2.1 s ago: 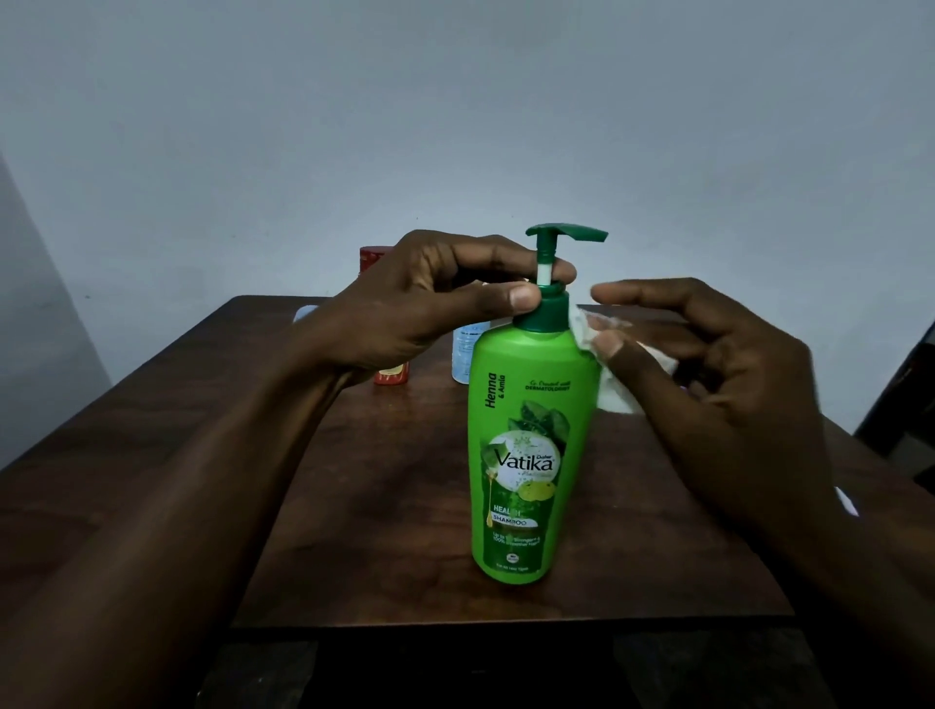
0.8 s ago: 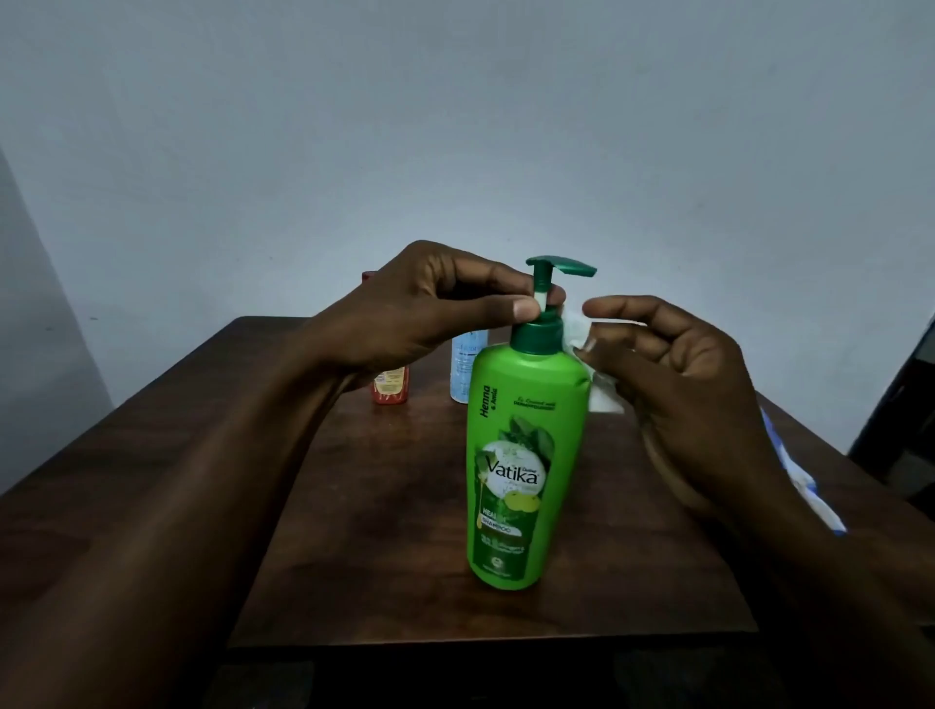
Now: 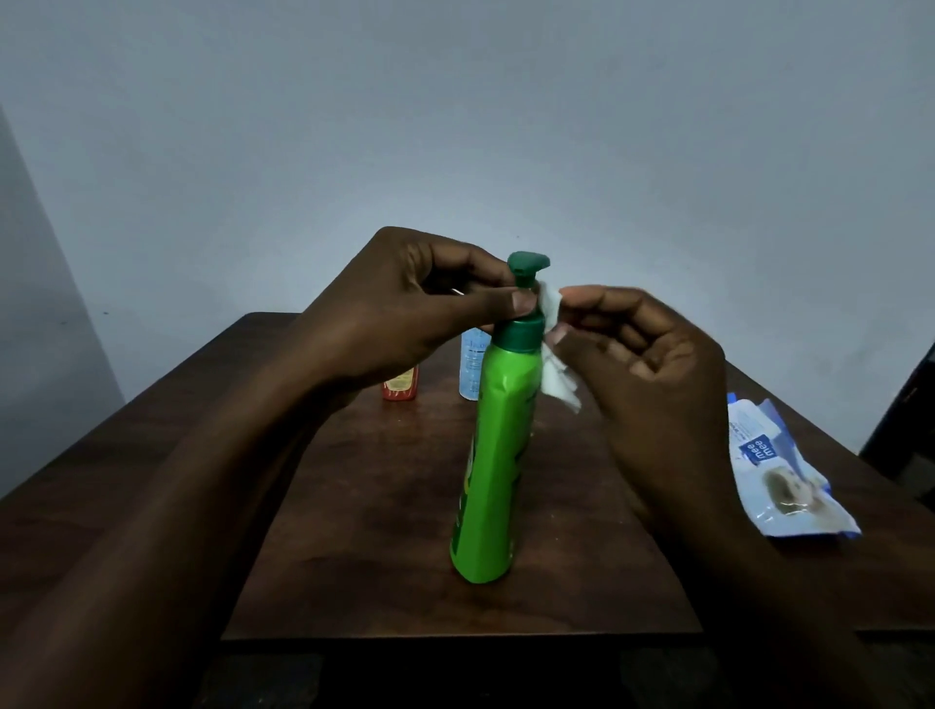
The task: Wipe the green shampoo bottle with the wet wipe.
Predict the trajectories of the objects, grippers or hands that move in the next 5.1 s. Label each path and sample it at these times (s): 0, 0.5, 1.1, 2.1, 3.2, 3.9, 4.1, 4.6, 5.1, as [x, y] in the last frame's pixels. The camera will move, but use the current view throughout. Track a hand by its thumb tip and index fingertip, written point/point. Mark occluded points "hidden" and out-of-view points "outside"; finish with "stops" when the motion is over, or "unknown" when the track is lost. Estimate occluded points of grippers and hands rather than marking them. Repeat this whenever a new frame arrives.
green shampoo pump bottle: [497, 441] [484, 436] stops
white wet wipe: [555, 354] [542, 351] [540, 357] [474, 297] [496, 290] [512, 268] [505, 252] [548, 286] [508, 264]
left hand: [526, 302]/[528, 298] [490, 301]/[514, 283] [499, 359]/[484, 300] [512, 386]/[495, 358] [510, 383]/[503, 344] [510, 381]/[503, 340] [510, 384]/[503, 343] [509, 384]/[503, 344] [499, 388]/[504, 350]
right hand: [554, 333]/[563, 305] [534, 334]/[537, 314] [528, 329]/[539, 297] [493, 303]/[476, 281] [503, 286]/[521, 266] [511, 263]/[503, 235] [488, 230]/[474, 222] [538, 267]/[526, 239] [500, 252]/[458, 231]

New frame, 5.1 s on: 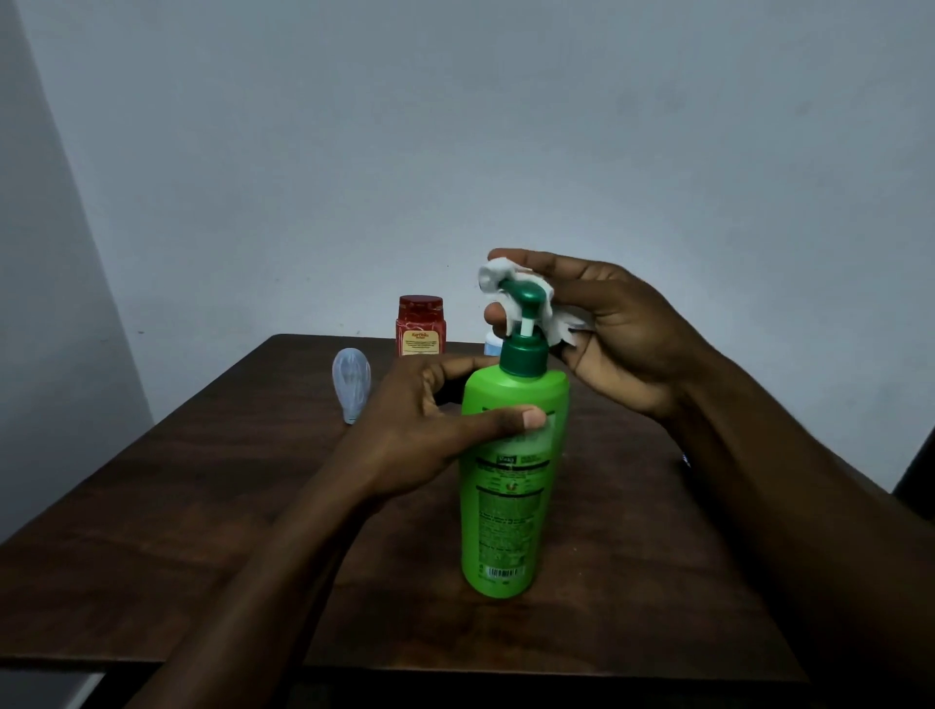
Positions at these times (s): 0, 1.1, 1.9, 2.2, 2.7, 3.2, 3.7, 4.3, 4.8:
green shampoo pump bottle: [508, 462] [498, 447] [490, 436] [483, 436] [484, 424] [500, 407] [492, 410] [482, 407] [458, 405]
white wet wipe: [538, 298] [557, 434] [521, 439] [519, 434] [528, 419] [548, 432] [546, 402] [523, 461] [552, 512]
left hand: [527, 418]/[532, 381] [506, 390]/[511, 365] [488, 361]/[493, 353] [482, 357]/[487, 350] [441, 338]/[479, 361] [440, 370]/[480, 381] [442, 380]/[479, 391] [425, 373]/[472, 375] [412, 325]/[446, 353]
right hand: [530, 288]/[489, 266] [547, 436]/[563, 387] [526, 431]/[514, 411] [522, 440]/[516, 420] [535, 423]/[524, 405] [588, 445]/[558, 419] [574, 415]/[555, 387] [547, 475]/[524, 455] [560, 485]/[549, 466]

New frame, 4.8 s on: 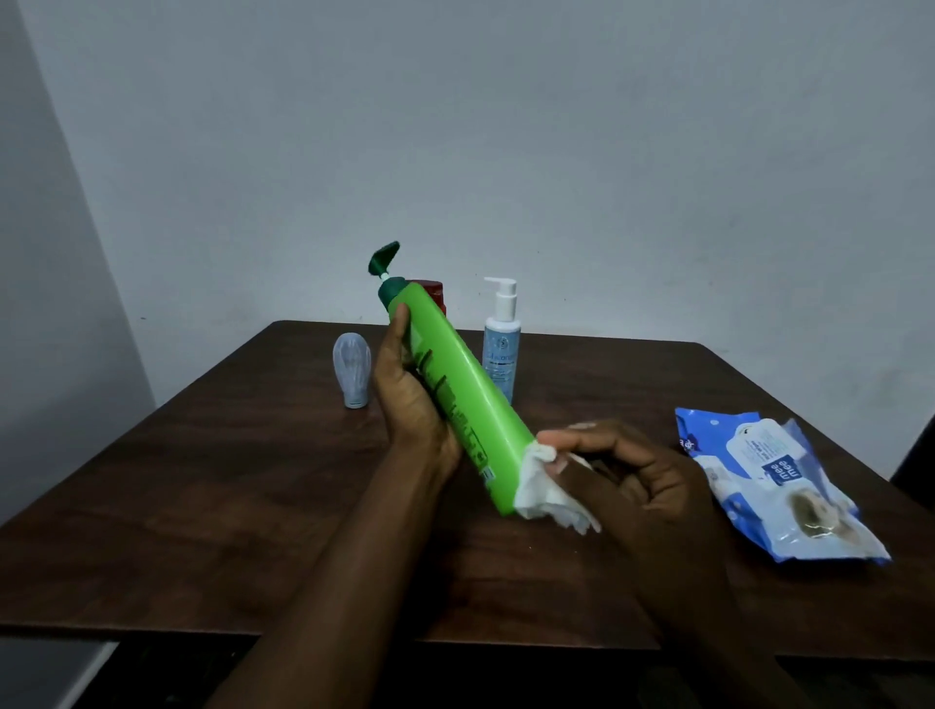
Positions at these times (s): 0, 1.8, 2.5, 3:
green shampoo pump bottle: [457, 387] [440, 427] [441, 426] [431, 426]
white wet wipe: [548, 488] [487, 423] [478, 440] [483, 527]
left hand: [411, 308]/[445, 335] [402, 328]/[448, 329] [407, 330]/[468, 333] [393, 336]/[460, 335]
right hand: [556, 462]/[545, 444] [490, 415]/[482, 396] [480, 427]/[472, 410] [488, 510]/[476, 503]

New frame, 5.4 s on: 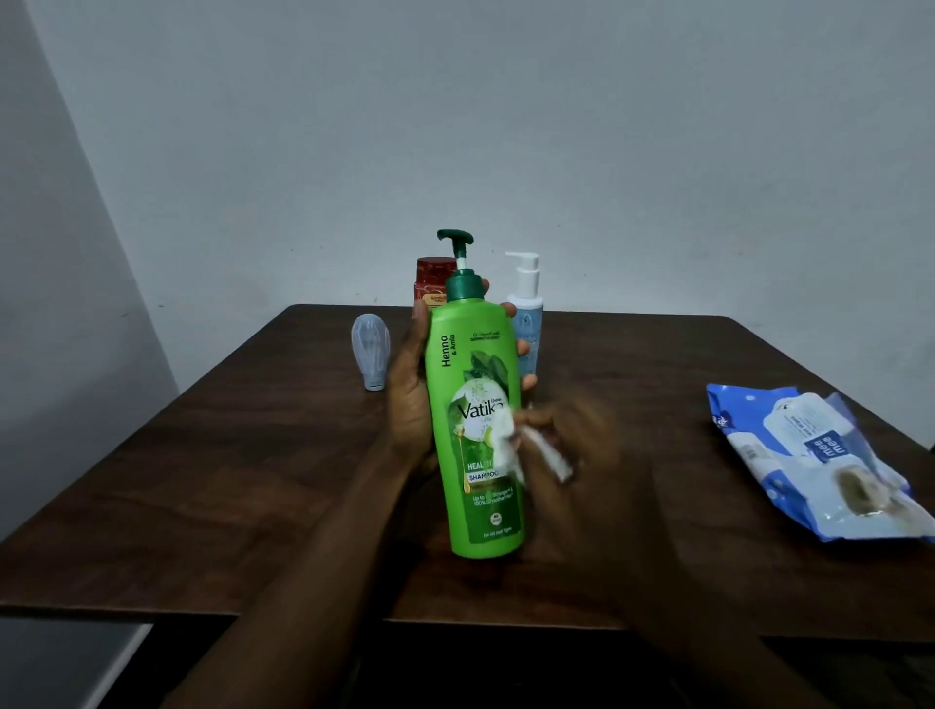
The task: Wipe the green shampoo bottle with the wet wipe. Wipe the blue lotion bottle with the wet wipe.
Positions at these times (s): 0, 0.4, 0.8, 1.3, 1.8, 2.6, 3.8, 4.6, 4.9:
green shampoo pump bottle: [476, 412] [487, 408] [553, 377] [612, 334] [602, 309] [604, 299] stops
white wet wipe: [516, 446] [512, 427] [577, 424] [632, 371] [620, 342] [641, 337] [565, 358] [537, 421] [525, 383]
blue lotion bottle with white pump: [527, 320] [527, 320] [527, 320] [527, 320] [527, 320] [527, 320] [521, 401] [511, 408] [508, 410]
left hand: [444, 300]/[503, 297] [448, 303]/[518, 301] [536, 283]/[569, 297] [584, 280]/[600, 260] [579, 275]/[589, 247] [568, 241]/[570, 219] [500, 314]/[504, 297] [498, 325]/[508, 309] [493, 330]/[506, 318]
right hand: [523, 435]/[514, 425] [524, 421]/[521, 405] [572, 409]/[599, 372] [624, 359]/[640, 326] [611, 328]/[628, 305] [635, 321]/[651, 307] [575, 338]/[565, 320] [538, 423]/[531, 407] [532, 383]/[522, 365]

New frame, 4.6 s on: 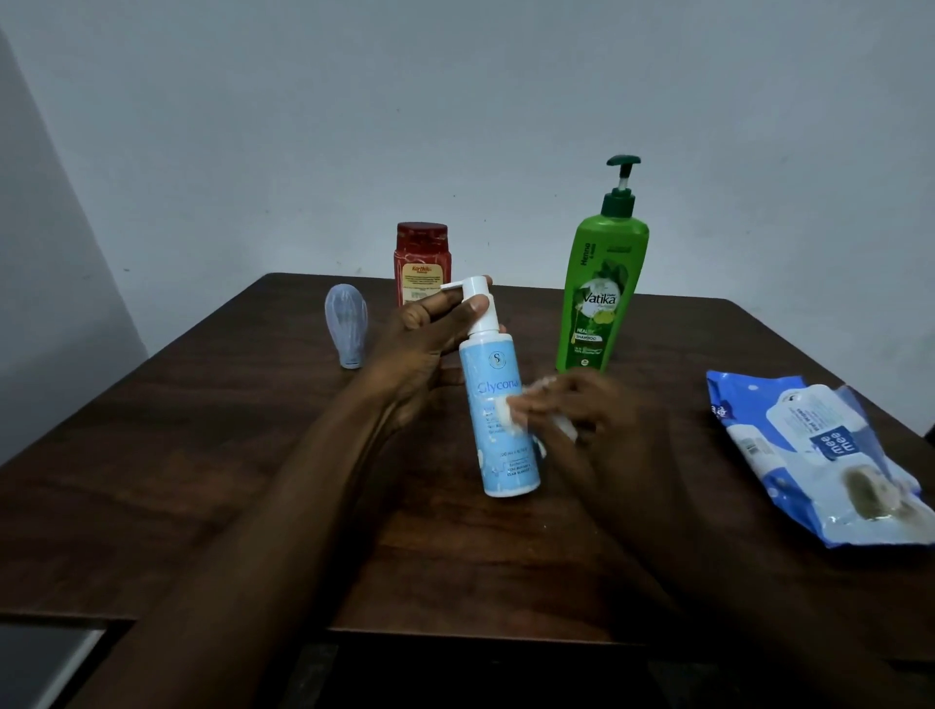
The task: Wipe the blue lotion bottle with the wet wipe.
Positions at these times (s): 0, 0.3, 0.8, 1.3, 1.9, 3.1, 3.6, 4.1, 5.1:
white wet wipe: [523, 411] [510, 368] [512, 346] [513, 376] [514, 388] [540, 496] [520, 382] [531, 444] [551, 486]
blue lotion bottle with white pump: [495, 395] [491, 396] [494, 403] [499, 405] [503, 405] [506, 405] [508, 411] stops
left hand: [484, 301]/[496, 284] [478, 307]/[493, 294] [478, 314]/[491, 305] [490, 310]/[495, 301] [508, 309]/[487, 296] [504, 322]/[484, 300] [507, 328]/[482, 308] [513, 328]/[479, 307] [503, 323]/[484, 302]
right hand: [523, 413]/[517, 395] [518, 368]/[509, 347] [512, 336]/[504, 319] [501, 373]/[492, 359] [506, 387]/[500, 370] [538, 487]/[529, 461] [513, 376]/[505, 359] [537, 434]/[518, 418] [552, 489]/[548, 457]

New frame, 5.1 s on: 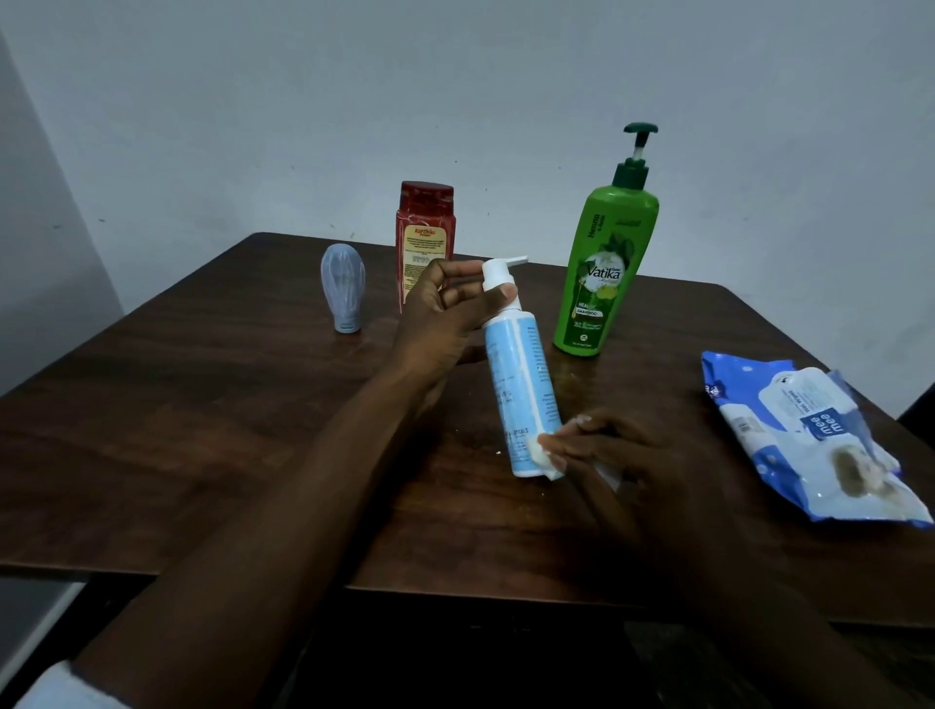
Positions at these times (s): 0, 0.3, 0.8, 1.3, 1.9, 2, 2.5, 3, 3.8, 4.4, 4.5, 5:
white wet wipe: [551, 456] [541, 361] [523, 428] [528, 358] [525, 467] [528, 470] [522, 333] [540, 464] [535, 461] [521, 321] [522, 343] [525, 414]
left hand: [509, 291]/[489, 270] [517, 294]/[491, 272] [513, 295]/[481, 272] [518, 295]/[510, 267] [502, 308]/[503, 267] [506, 307]/[506, 266] [491, 305]/[500, 266] [506, 305]/[498, 262] [507, 296]/[483, 257] [494, 293]/[513, 287] [494, 292]/[508, 285] [503, 292]/[502, 286]
right hand: [551, 459]/[550, 427] [542, 360]/[535, 337] [533, 427]/[520, 403] [529, 352]/[524, 334] [532, 463]/[527, 436] [534, 465]/[528, 441] [528, 333]/[520, 315] [540, 458]/[528, 428] [548, 460]/[532, 433] [530, 315]/[522, 298] [527, 341]/[520, 321] [531, 411]/[521, 389]

